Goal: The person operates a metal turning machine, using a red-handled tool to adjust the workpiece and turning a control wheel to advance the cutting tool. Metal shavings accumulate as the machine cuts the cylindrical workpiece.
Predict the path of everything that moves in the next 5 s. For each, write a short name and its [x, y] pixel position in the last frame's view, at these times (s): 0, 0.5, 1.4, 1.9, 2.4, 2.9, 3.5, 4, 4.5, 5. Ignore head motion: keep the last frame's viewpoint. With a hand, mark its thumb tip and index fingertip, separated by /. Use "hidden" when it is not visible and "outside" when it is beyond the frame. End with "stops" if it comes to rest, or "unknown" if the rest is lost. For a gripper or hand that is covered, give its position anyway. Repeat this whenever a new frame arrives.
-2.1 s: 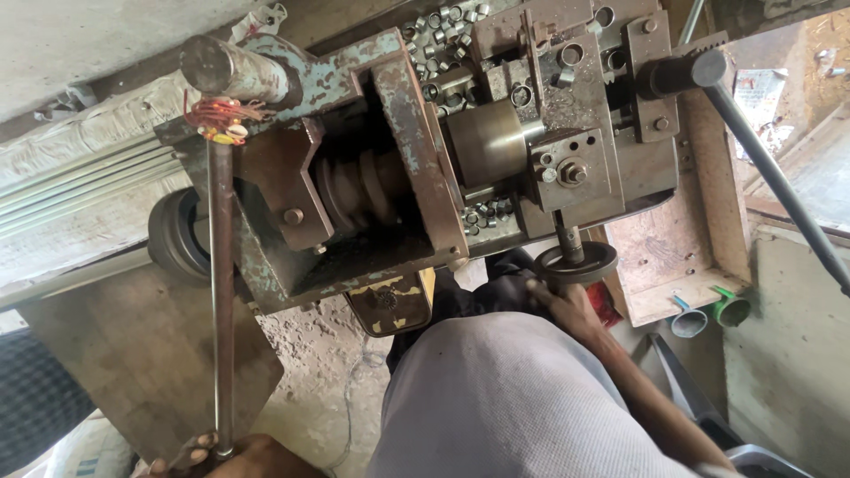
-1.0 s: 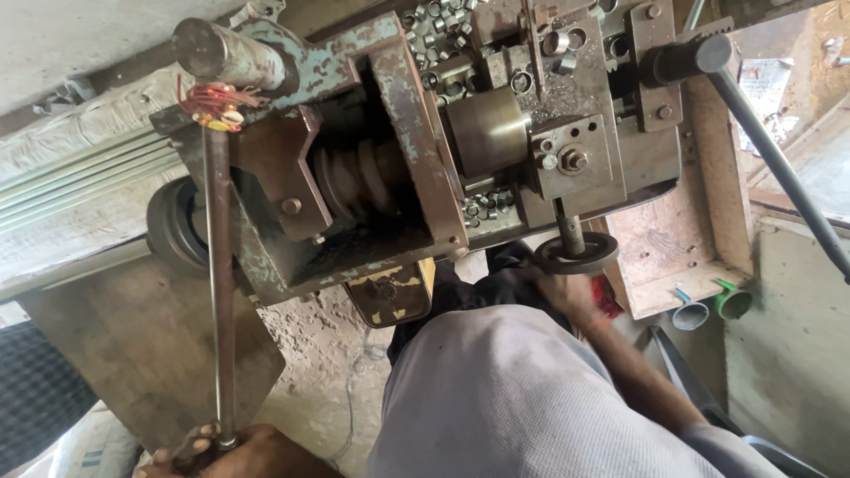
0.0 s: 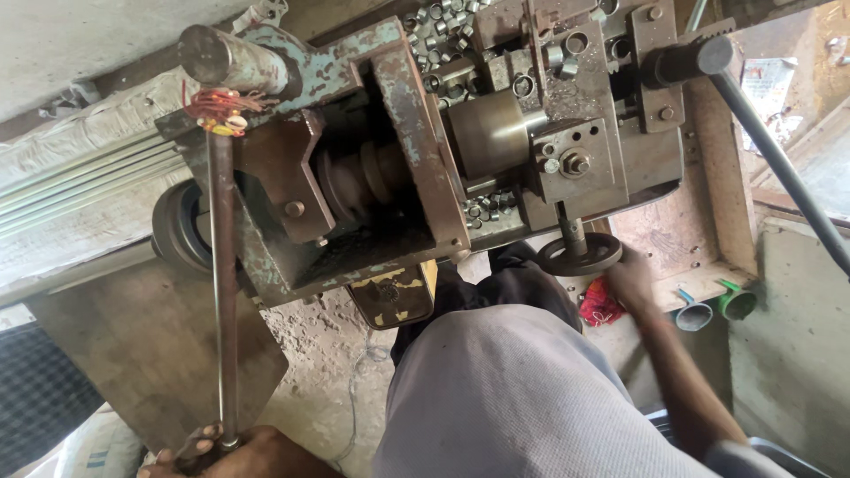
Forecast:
left hand: [190, 458]/[157, 459] [183, 454]/[152, 457] [189, 447]/[151, 474] [213, 433]/[171, 465] [186, 442]/[155, 455] [180, 452]/[164, 447] [167, 458]/[153, 464] [203, 437]/[165, 467] [165, 466]/[157, 461] [208, 440]/[164, 468]
right hand: [587, 266]/[581, 263] [635, 243]/[603, 276] [567, 256]/[568, 256] [564, 257]/[557, 252] [572, 259]/[566, 254] [637, 244]/[602, 270] [555, 264]/[559, 266] [557, 274]/[554, 269] [577, 265]/[574, 251] [618, 252]/[590, 266]

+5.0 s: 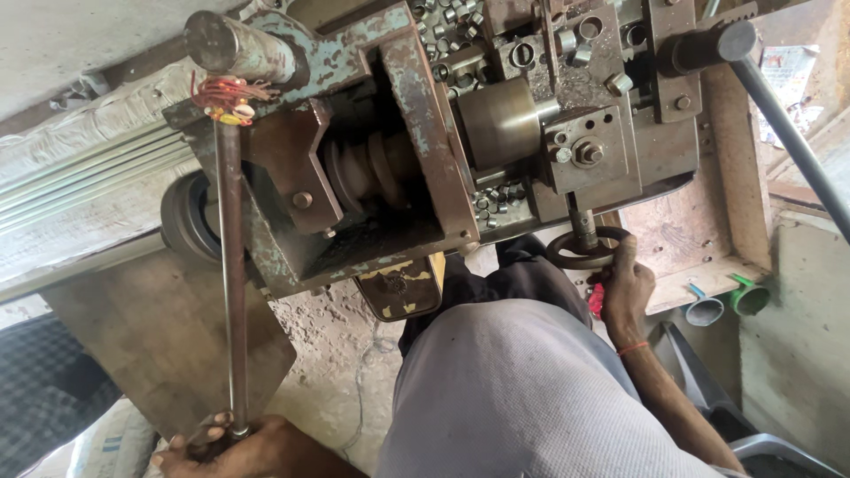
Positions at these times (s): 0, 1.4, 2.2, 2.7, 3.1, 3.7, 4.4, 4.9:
left hand: [216, 430]/[173, 456] [218, 422]/[176, 457] [191, 421]/[145, 459] [168, 458]/[179, 441] [200, 442]/[164, 458] [195, 438]/[175, 443] [188, 439]/[150, 476] [163, 455]/[173, 439]
right hand: [630, 244]/[600, 259] [567, 263]/[560, 251] [568, 259]/[562, 264] [653, 235]/[621, 276] [601, 253]/[590, 276] [569, 273]/[568, 270] [577, 257]/[578, 249] [651, 234]/[616, 266]

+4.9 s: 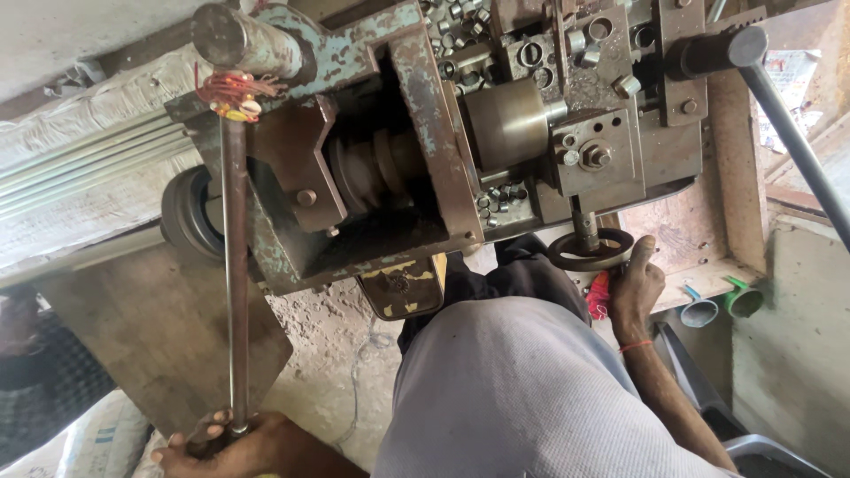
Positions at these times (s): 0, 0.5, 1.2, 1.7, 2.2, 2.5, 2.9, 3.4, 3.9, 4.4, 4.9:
left hand: [160, 455]/[169, 439] [185, 439]/[165, 444] [224, 411]/[175, 451] [200, 415]/[160, 452] [178, 442]/[168, 442] [198, 418]/[165, 444] [202, 411]/[162, 448] [222, 416]/[175, 450] [199, 419]/[152, 451] [189, 431]/[163, 445] [158, 460]/[179, 435]
right hand: [651, 238]/[615, 268] [614, 250]/[597, 278] [586, 259]/[577, 247] [594, 257]/[592, 244] [648, 244]/[612, 262] [651, 238]/[618, 276] [559, 261]/[561, 264] [569, 273]/[567, 266] [584, 265]/[579, 256] [633, 245]/[602, 268] [659, 233]/[628, 273]

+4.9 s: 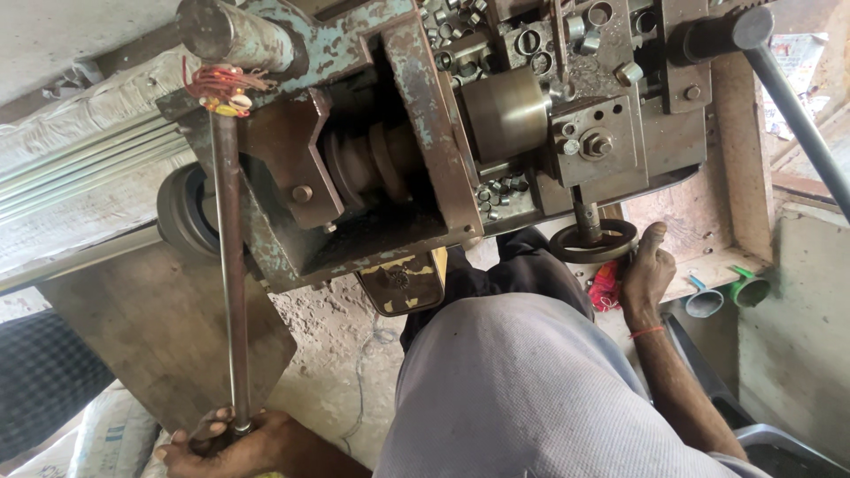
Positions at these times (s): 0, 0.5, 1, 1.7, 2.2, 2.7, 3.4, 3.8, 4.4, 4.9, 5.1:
left hand: [160, 457]/[181, 433] [176, 452]/[166, 441] [181, 446]/[182, 438] [157, 455]/[179, 432] [160, 456]/[183, 433] [185, 448]/[176, 443] [167, 447]/[177, 434] [161, 455]/[181, 433] [170, 454]/[181, 434] [159, 460]/[180, 436] [199, 427]/[168, 452]
right hand: [663, 225]/[631, 265] [600, 245]/[599, 238] [578, 250]/[569, 240] [615, 241]/[591, 254] [666, 226]/[629, 265] [590, 241]/[588, 239] [573, 262]/[564, 259] [574, 255]/[570, 262] [662, 226]/[628, 267] [599, 241]/[595, 235] [576, 263]/[571, 260]

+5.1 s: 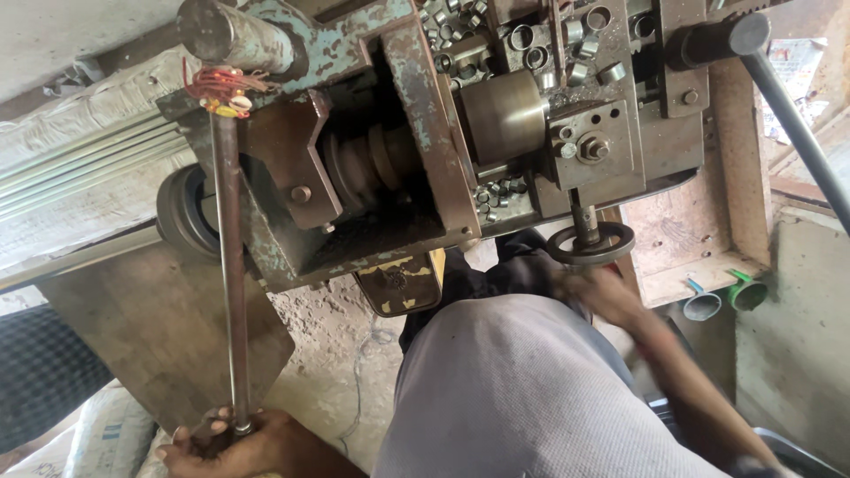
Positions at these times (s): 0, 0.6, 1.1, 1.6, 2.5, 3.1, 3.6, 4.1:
left hand: [197, 424]/[165, 448] [157, 451]/[181, 429] [162, 448]/[179, 431] [160, 452]/[185, 430] [213, 411]/[163, 451] [187, 437]/[158, 450] [167, 449]/[180, 432] [170, 446]/[183, 432]
right hand: [576, 265]/[571, 262] [596, 254]/[596, 239] [649, 237]/[615, 255] [612, 246]/[597, 269] [573, 260]/[573, 255] [604, 247]/[586, 272] [662, 228]/[630, 270] [581, 249]/[584, 239]

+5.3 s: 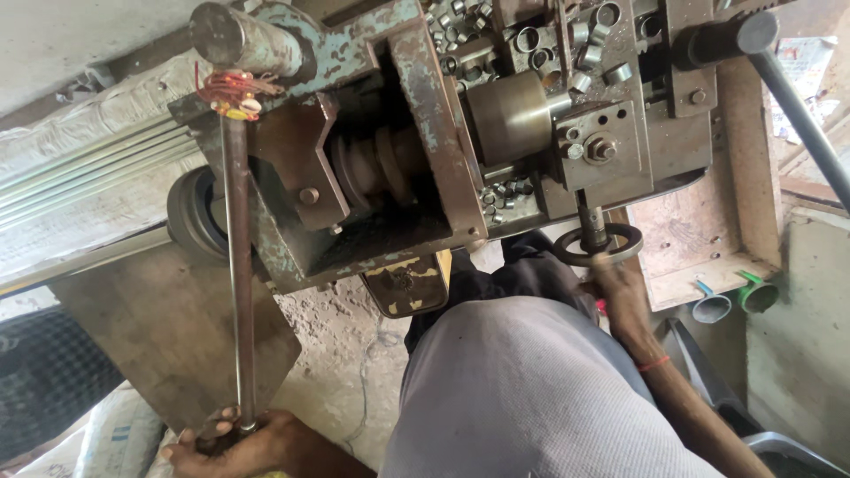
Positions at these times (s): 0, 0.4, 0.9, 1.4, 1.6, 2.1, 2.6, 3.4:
left hand: [162, 453]/[186, 431] [170, 447]/[186, 431] [170, 448]/[192, 427] [217, 427]/[179, 453] [209, 425]/[178, 445] [162, 446]/[190, 428] [168, 443]/[195, 426] [190, 431]/[175, 440]
right hand: [593, 254]/[580, 272] [661, 232]/[628, 270] [573, 255]/[576, 260] [573, 265]/[574, 260] [585, 250]/[579, 240] [576, 257]/[585, 251] [663, 232]/[627, 271] [607, 250]/[606, 252]

